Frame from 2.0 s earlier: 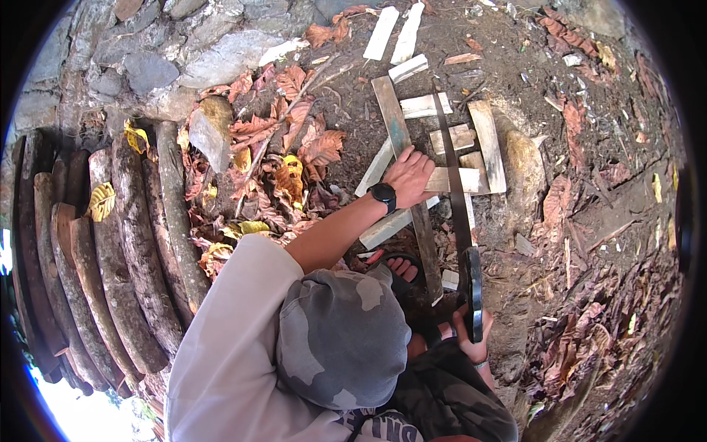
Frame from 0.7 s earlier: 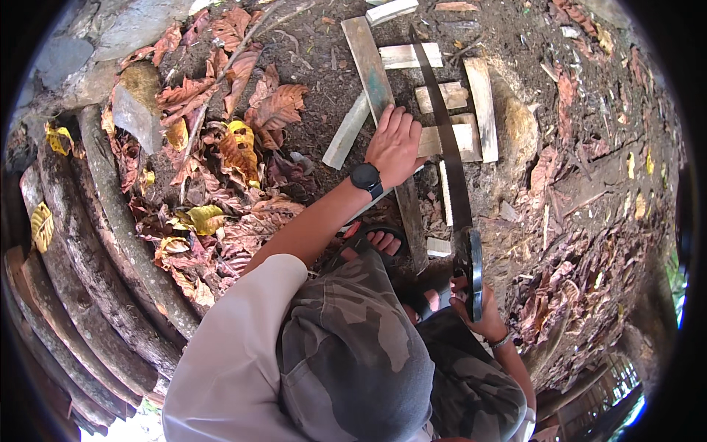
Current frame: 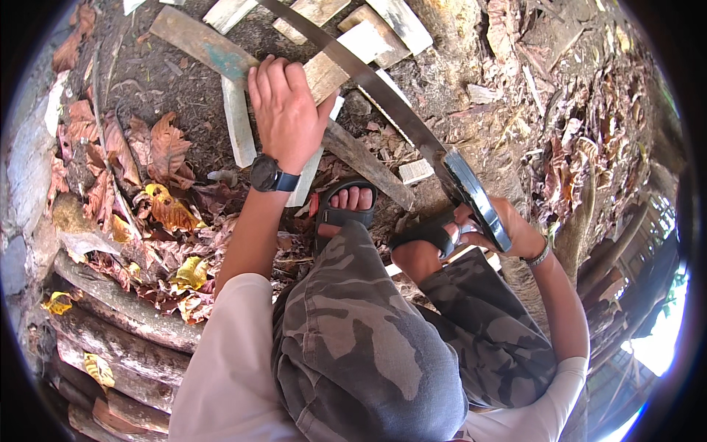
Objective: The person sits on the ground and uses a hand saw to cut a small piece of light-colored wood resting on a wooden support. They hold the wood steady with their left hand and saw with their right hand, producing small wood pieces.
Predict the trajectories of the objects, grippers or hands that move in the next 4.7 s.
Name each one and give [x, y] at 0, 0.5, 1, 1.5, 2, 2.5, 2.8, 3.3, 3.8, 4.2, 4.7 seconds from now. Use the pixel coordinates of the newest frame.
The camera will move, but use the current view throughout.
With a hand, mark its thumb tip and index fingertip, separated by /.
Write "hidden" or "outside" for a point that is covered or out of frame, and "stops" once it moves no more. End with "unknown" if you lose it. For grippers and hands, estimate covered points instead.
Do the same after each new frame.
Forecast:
hand saw: [407, 124] [399, 130] [388, 136] [387, 135] [402, 136] [396, 120] [394, 107] [402, 108] [407, 103] [398, 99] [398, 102]
short pale wood slat: [337, 63] [358, 55] [374, 56] [371, 59] [353, 51] [341, 61] [337, 63] [332, 65] [329, 76] stops
small tan wood offcut: [312, 14] [312, 14] [312, 14] [312, 14] [312, 14] [312, 14] [312, 14] [312, 14] [312, 14] [312, 14] [191, 58]
left hand: [334, 90]/[300, 68] [330, 95]/[296, 66] [330, 95]/[293, 67] [328, 96]/[292, 69] [331, 99]/[299, 69] [332, 94]/[301, 70] [334, 90]/[301, 67] [332, 94]/[303, 67] [296, 75]/[264, 43] [303, 46]/[275, 20] [210, 80]/[160, 76]
right hand: [463, 240]/[467, 224] [467, 238]/[466, 219] [460, 237]/[461, 221] [458, 237]/[458, 221] [462, 247]/[463, 228] [441, 238]/[447, 226] [442, 230]/[449, 219] [448, 226]/[456, 221] [461, 216]/[458, 211] stops

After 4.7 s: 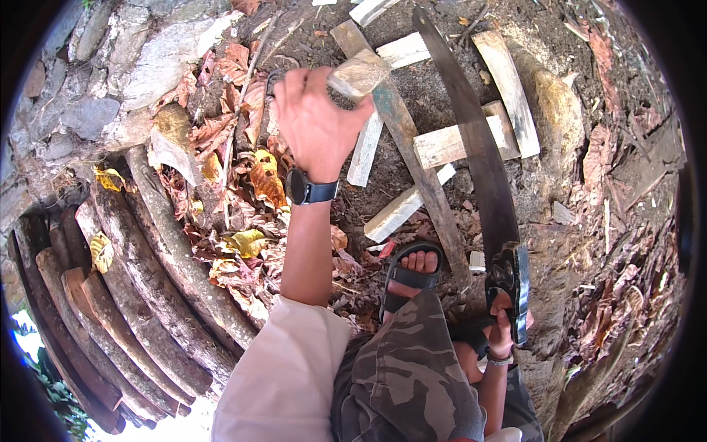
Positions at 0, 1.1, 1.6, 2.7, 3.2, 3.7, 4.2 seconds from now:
hand saw: [494, 193] [490, 217] [490, 215] [491, 238] [486, 201] stops
short pale wood slat: [453, 144] [468, 139] [467, 140] [459, 138] [464, 138] stops
small tan wood offcut: [359, 75] [291, 86] stops
left hand: [364, 101]/[328, 73] [440, 150]/[438, 135] [438, 148]/[440, 136] [434, 146]/[438, 135] [436, 151]/[440, 136] stops
right hand: [500, 311]/[498, 307] [480, 349]/[488, 346] [480, 351]/[488, 347] [475, 362]/[483, 362] [473, 337]/[484, 334] stops

